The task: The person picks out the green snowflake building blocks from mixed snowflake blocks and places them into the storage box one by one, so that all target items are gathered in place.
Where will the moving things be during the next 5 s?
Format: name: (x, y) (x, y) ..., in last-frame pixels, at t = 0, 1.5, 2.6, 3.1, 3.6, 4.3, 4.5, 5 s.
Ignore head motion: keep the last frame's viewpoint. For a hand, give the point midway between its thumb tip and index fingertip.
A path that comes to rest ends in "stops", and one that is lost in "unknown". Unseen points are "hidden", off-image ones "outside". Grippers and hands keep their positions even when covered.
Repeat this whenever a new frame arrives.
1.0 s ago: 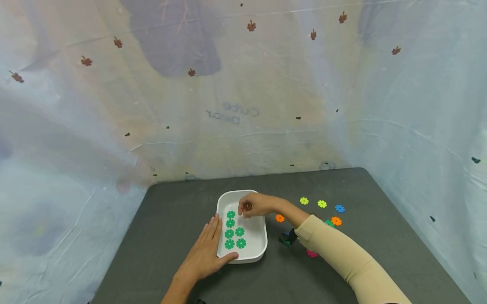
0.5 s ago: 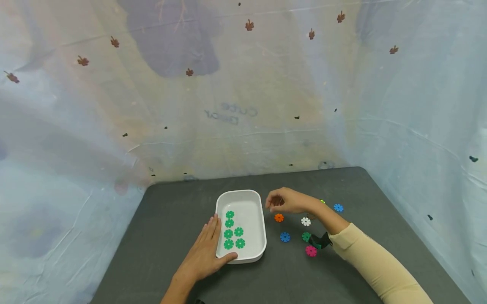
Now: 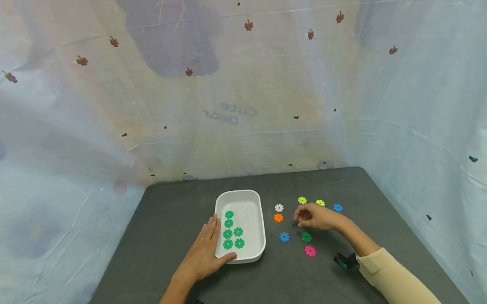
green snowflake block: (307, 237) (292, 223) (242, 213) (237, 218) (238, 222) stops
right hand: (295, 225) (290, 221) (239, 211) (235, 215) (234, 218) (238, 209) (247, 207) (278, 207)

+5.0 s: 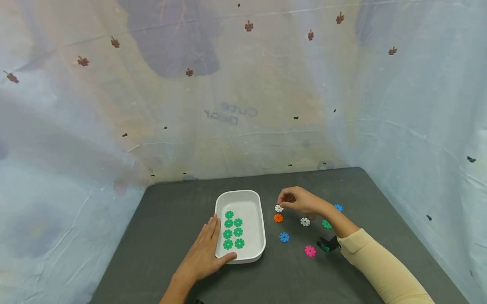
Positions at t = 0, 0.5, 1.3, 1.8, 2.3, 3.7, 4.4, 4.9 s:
green snowflake block: (326, 224) (326, 224) (326, 223) (324, 223) (307, 219) (245, 208) (238, 211) (238, 212)
right hand: (278, 207) (304, 213) (323, 225) (320, 225) (305, 218) (242, 207) (235, 209) (235, 210)

